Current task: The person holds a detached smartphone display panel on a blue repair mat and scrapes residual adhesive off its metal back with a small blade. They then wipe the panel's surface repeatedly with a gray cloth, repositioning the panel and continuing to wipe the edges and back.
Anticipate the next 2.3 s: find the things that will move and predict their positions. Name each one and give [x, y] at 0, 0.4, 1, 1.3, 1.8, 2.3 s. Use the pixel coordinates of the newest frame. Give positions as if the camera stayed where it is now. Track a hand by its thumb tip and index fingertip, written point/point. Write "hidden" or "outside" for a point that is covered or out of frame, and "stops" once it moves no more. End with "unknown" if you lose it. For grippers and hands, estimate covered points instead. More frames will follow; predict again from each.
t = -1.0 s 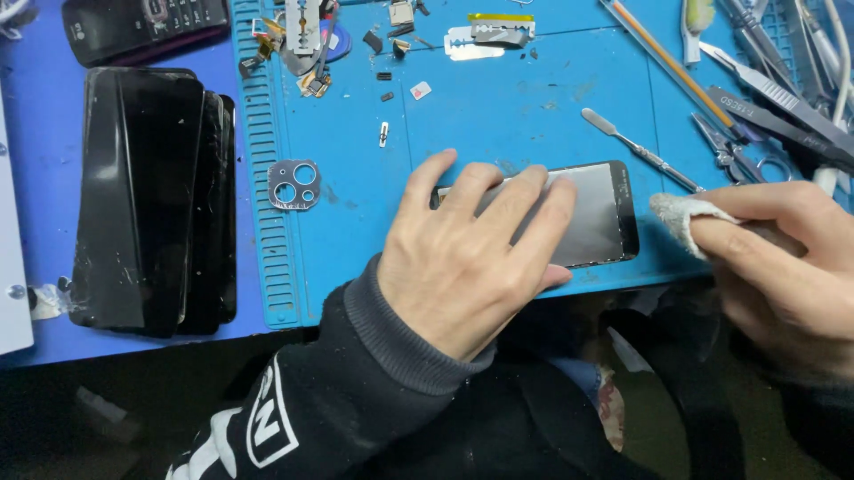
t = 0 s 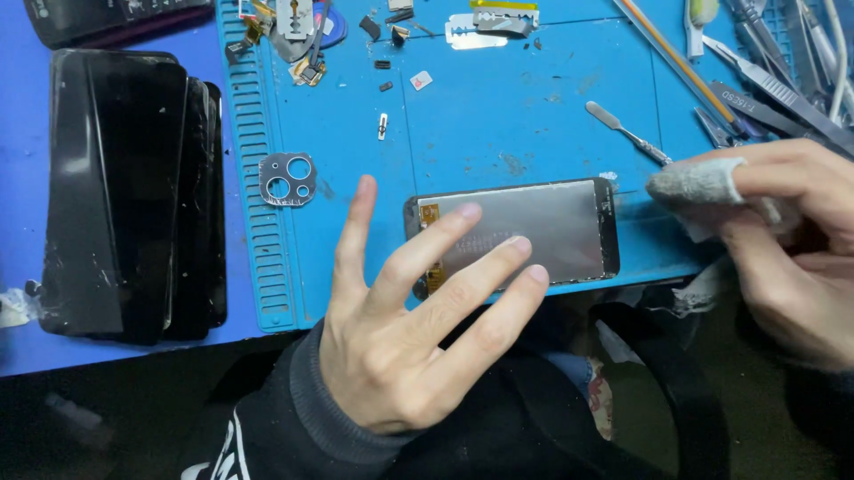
gray cloth: [702, 191] [719, 192] [595, 227] stops
smartphone display panel with metal back and orange flex cable: [512, 239] [504, 245] [489, 259] [484, 258] [491, 251] [490, 251]
left hand: [517, 308]/[540, 276] [550, 344]/[565, 316] [555, 311]/[558, 258] [539, 287]/[550, 247] [537, 289]/[553, 247] [539, 276]/[549, 242]
right hand: [717, 199]/[691, 189] [703, 199]/[703, 185] [642, 259]/[585, 223] [647, 269]/[592, 236] [639, 254]/[582, 220] [640, 258]/[587, 225]

